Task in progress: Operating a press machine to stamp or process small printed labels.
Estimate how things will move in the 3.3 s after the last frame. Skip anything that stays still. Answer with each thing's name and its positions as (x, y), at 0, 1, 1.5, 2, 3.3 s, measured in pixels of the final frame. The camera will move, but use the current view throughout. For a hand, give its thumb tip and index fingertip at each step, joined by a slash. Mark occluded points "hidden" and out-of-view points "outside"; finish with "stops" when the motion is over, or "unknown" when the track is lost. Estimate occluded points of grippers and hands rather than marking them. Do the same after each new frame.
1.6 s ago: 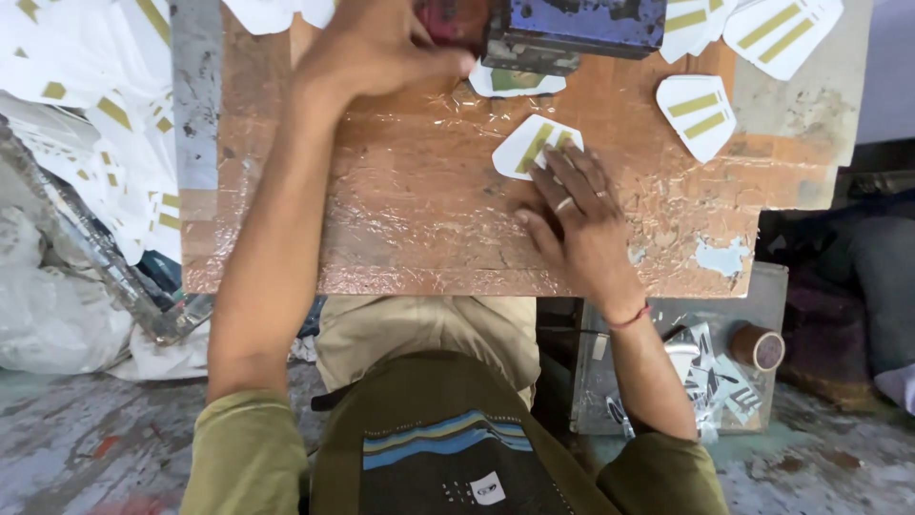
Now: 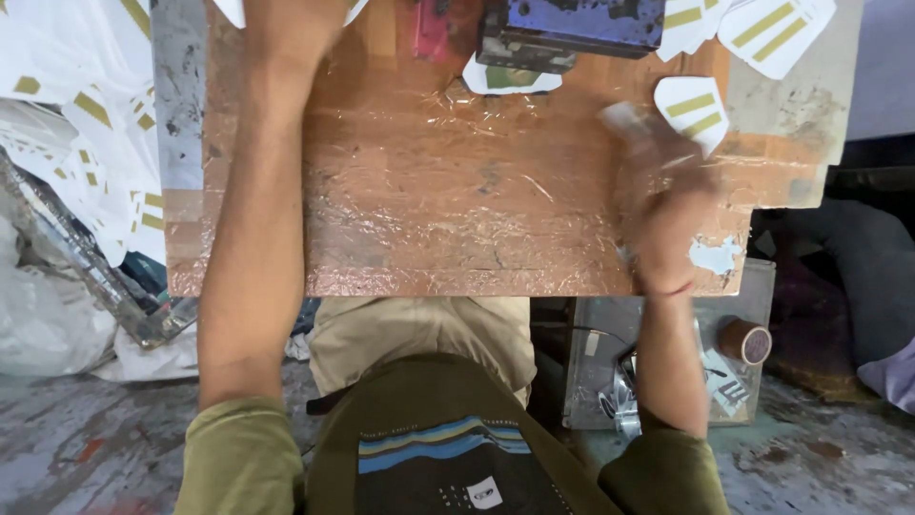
white label with gold stripes: (632, 129) (509, 71) (510, 83) (506, 85) hidden
white label with gold stripes: (692, 112) (692, 112) (684, 109) (528, 155) (521, 88)
right hand: (620, 152)/(624, 137) (478, 177)/(490, 108) (682, 120)/(696, 107) (507, 237)/(527, 175) (684, 137)/(693, 128)

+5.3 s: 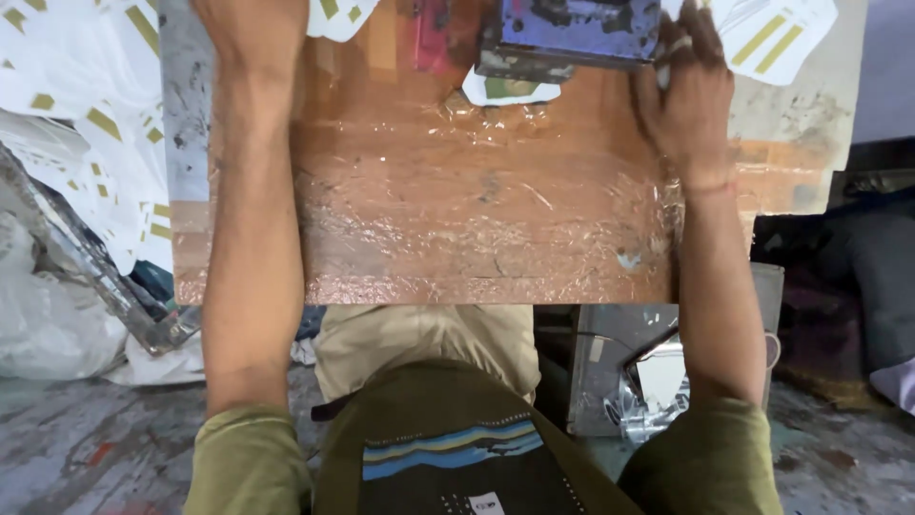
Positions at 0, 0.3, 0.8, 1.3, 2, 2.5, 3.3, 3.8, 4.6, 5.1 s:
white label with gold stripes: (510, 89) (515, 82) outside hidden hidden hidden hidden hidden hidden hidden
stack of white striped labels: (337, 16) (337, 16) (337, 16) outside (68, 15) hidden hidden (73, 41) stops
white label with gold stripes: hidden (669, 80) (653, 107) (545, 158) (550, 164) (552, 163) (556, 153) (522, 75) (508, 87) (504, 86)
left hand: (350, 6)/outside (458, 78)/(450, 17) (424, 33)/(421, 4) outside (128, 31)/outside unknown
right hand: (653, 56)/(656, 45) (662, 120)/(669, 108) (628, 158)/(637, 139) (530, 199)/(537, 171) (534, 201)/(542, 180) (536, 198)/(542, 174) (543, 204)/(550, 176) (489, 178)/(506, 91) (479, 199)/(491, 127) (658, 122)/(657, 118)

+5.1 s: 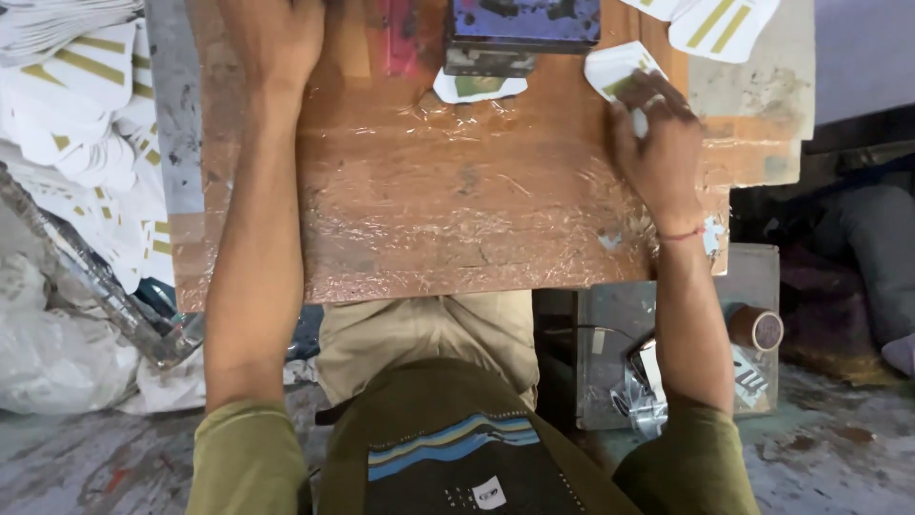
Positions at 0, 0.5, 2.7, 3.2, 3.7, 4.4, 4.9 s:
white label with gold stripes: (625, 74) (517, 155) (366, 25) hidden hidden hidden hidden
white label with gold stripes: hidden (616, 93) (474, 84) (478, 95) (478, 95) hidden hidden
white label with gold stripes: hidden hidden (620, 92) (618, 86) (509, 158) (476, 95) (471, 97)
white label with gold stripes: hidden hidden hidden hidden (623, 103) (623, 103) (611, 88)
right hand: (623, 109)/(623, 106) (515, 198)/(521, 181) (437, 205)/(437, 122) (607, 107)/(631, 74) (507, 207)/(513, 182) (468, 180)/(468, 116) (589, 109)/(611, 82)

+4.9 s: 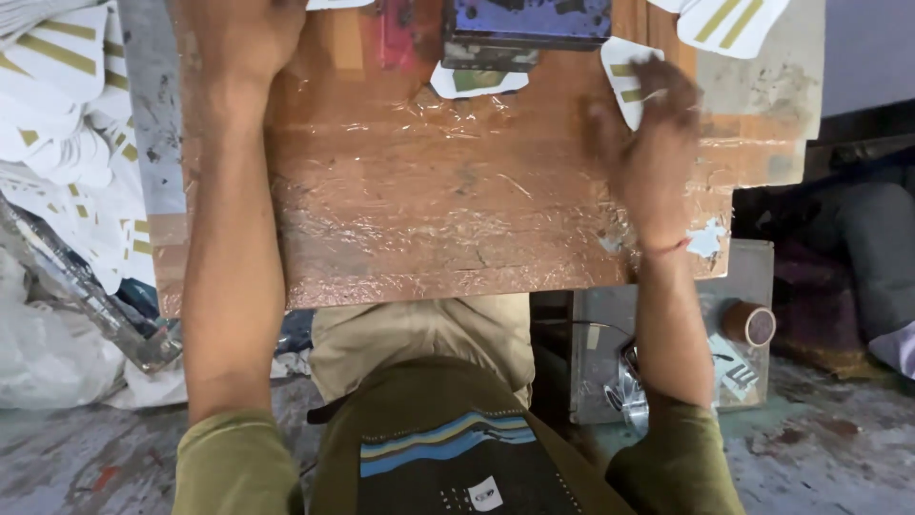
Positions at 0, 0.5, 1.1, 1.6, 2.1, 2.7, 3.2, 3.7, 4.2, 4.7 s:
white label with gold stripes: (479, 80) (479, 80) (430, 14) outside outside outside outside outside outside outside
white label with gold stripes: (631, 79) (515, 153) (541, 65) (484, 83) stops
small bunch of striped labels: hidden hidden hidden hidden outside outside outside outside (670, 31) (670, 31)
right hand: (606, 100)/(630, 72) (518, 206)/(531, 168) (493, 167)/(510, 88) (464, 176)/(474, 109) outside outside unknown

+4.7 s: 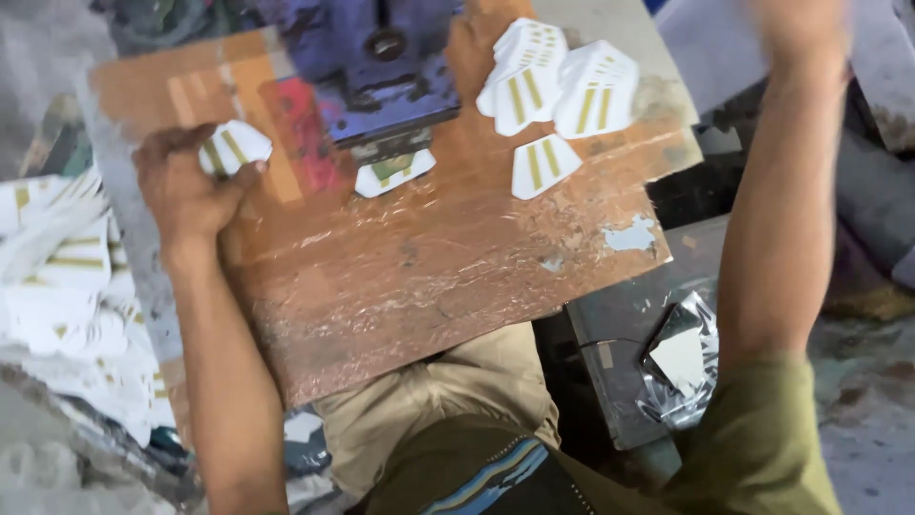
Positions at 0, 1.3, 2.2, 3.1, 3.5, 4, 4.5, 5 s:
white label with gold stripes: (395, 172) (395, 172) (254, 144) (192, 148) (164, 179) hidden hidden hidden
white label with gold stripes: (545, 166) (417, 229) (366, 173) (376, 171) (375, 170) (276, 141) (241, 146) (202, 153)
white label with gold stripes: hidden (469, 116) (469, 116) (477, 131) (413, 227) (369, 159) (372, 169) (380, 174)
white label with gold stripes: hidden hidden hidden hidden (422, 154) (422, 154) (422, 154) (472, 131)
left hand: (257, 169)/(217, 133) (244, 161)/(249, 146) (230, 146)/(208, 142) (219, 147)/(204, 131) (352, 196)/(313, 123) (259, 145)/(236, 141) (197, 150)/(178, 145) (302, 266)/(312, 221)

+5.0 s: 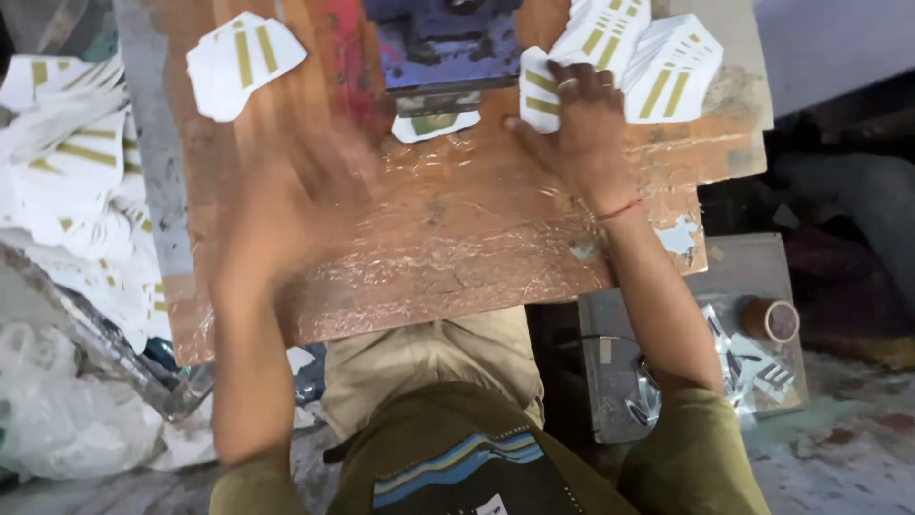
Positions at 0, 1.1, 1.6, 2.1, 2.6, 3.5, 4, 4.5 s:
white label with gold stripes: (436, 124) (436, 124) (436, 124) (436, 124) (417, 130) hidden hidden hidden
white label with gold stripes: (543, 89) (567, 90) (545, 129) (507, 172) (470, 170) (410, 115) (419, 125) (419, 125)
white label with gold stripes: hidden (546, 79) (546, 79) (546, 79) (546, 79) (546, 79) (547, 82) (460, 179)
left hand: (335, 207)/(353, 161) (517, 459)/(515, 451) (537, 430)/(532, 428) (407, 309)/(409, 290) (358, 120)/(346, 82) unknown
right hand: (520, 113)/(559, 65) (579, 113)/(561, 84) (566, 134)/(537, 116) (515, 225)/(518, 188) (462, 251)/(469, 192) (402, 209)/(400, 146) (527, 107)/(548, 78) (488, 212)/(490, 187)

